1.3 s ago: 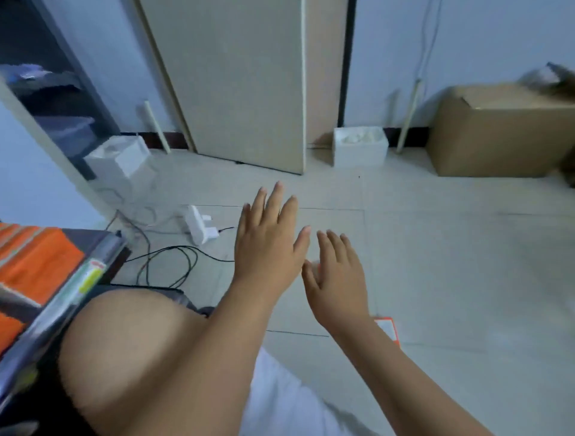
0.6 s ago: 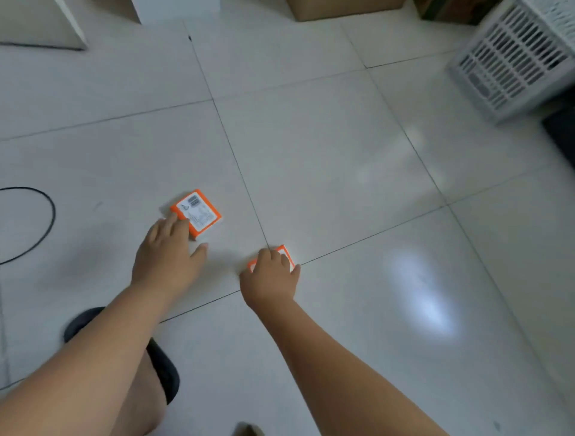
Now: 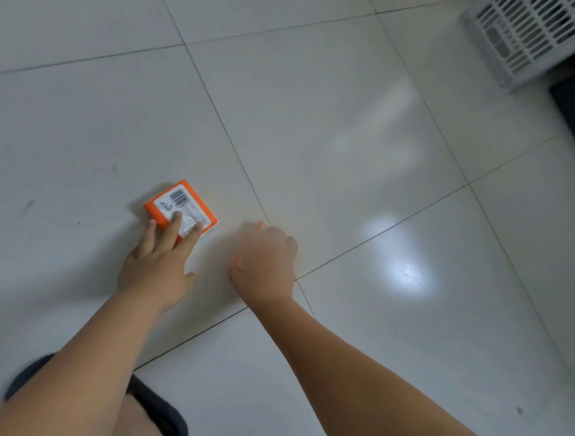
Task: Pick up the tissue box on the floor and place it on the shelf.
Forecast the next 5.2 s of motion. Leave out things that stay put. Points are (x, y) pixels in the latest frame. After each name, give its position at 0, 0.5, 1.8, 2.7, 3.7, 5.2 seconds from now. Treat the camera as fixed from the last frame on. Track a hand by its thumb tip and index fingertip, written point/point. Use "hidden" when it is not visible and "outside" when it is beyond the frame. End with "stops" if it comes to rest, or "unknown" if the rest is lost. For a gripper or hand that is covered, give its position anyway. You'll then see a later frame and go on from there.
orange tissue pack: (181, 211) (124, 241) hidden hidden hidden hidden
orange tissue pack: (257, 250) (217, 238) hidden hidden hidden hidden
left hand: (197, 267)/(194, 218) (142, 280)/(152, 250) unknown
right hand: (238, 268)/(248, 236) (237, 227)/(223, 228) unknown

